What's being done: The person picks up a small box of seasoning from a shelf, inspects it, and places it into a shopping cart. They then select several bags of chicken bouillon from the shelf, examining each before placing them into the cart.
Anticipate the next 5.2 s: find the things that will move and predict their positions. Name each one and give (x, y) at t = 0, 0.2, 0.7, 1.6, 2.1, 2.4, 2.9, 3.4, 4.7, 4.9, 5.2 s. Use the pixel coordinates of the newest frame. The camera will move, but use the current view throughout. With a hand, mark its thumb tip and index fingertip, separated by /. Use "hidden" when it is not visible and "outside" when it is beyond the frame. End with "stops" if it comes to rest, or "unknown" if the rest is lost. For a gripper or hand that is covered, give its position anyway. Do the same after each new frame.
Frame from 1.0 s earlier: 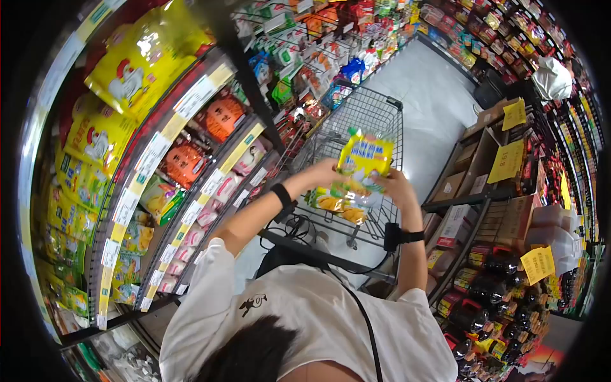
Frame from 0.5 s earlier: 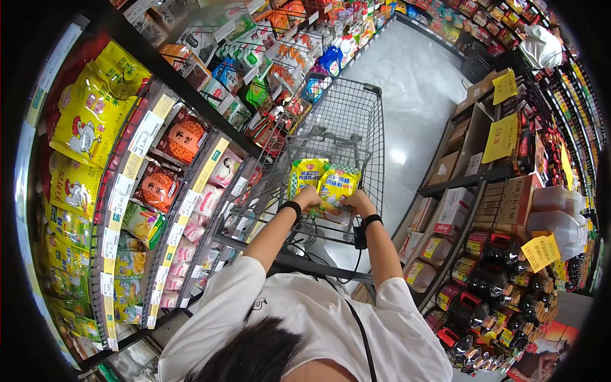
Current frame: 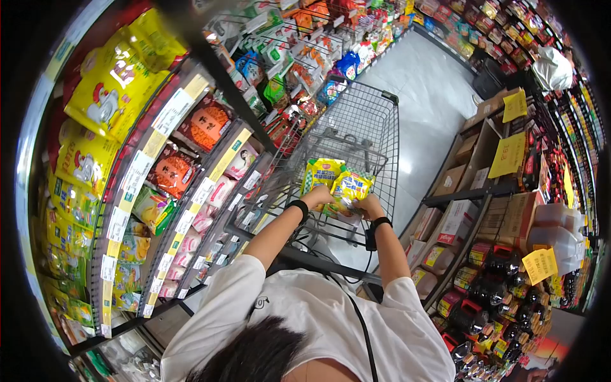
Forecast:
yellow chicken bouillon spout pouch: hidden hidden hidden hidden hidden hidden hidden hidden (170, 261) (185, 253) (227, 234)
left hand: (334, 203)/(328, 200) (330, 198)/(329, 196) (196, 261)/(196, 255) (134, 287)/(129, 282) (139, 276)/(133, 271) (142, 274)/(137, 270) (143, 279)/(134, 271) (139, 280)/(138, 278) (166, 279)/(158, 268) (178, 267)/(168, 255) (224, 257)/(207, 234)
right hand: (352, 205)/(359, 203) (352, 201)/(360, 194) (255, 217)/(257, 207) (141, 278)/(136, 274) (146, 245)/(144, 238) (148, 244)/(146, 238) (147, 251)/(145, 242) (144, 256)/(142, 245) (180, 271)/(177, 262) (196, 262)/(195, 253) (234, 242)/(232, 232)

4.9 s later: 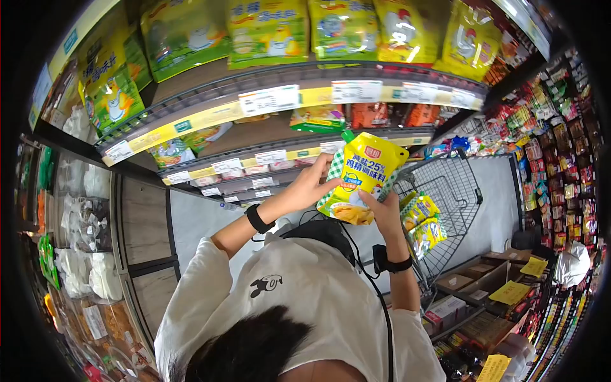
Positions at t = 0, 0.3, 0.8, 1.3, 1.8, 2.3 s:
yellow chicken bouillon spout pouch: (361, 179) (407, 198) (441, 225) (429, 221) (425, 219) (423, 220)
left hand: (339, 182)/(337, 163) (392, 212)/(388, 182) (429, 231)/(432, 209) (421, 228)/(421, 205) (412, 228)/(418, 205) (410, 228)/(415, 209)
right hand: (361, 194)/(362, 185) (410, 209)/(408, 200) (442, 233)/(440, 225) (428, 226)/(433, 229) (422, 227)/(439, 225) (419, 227)/(436, 225)

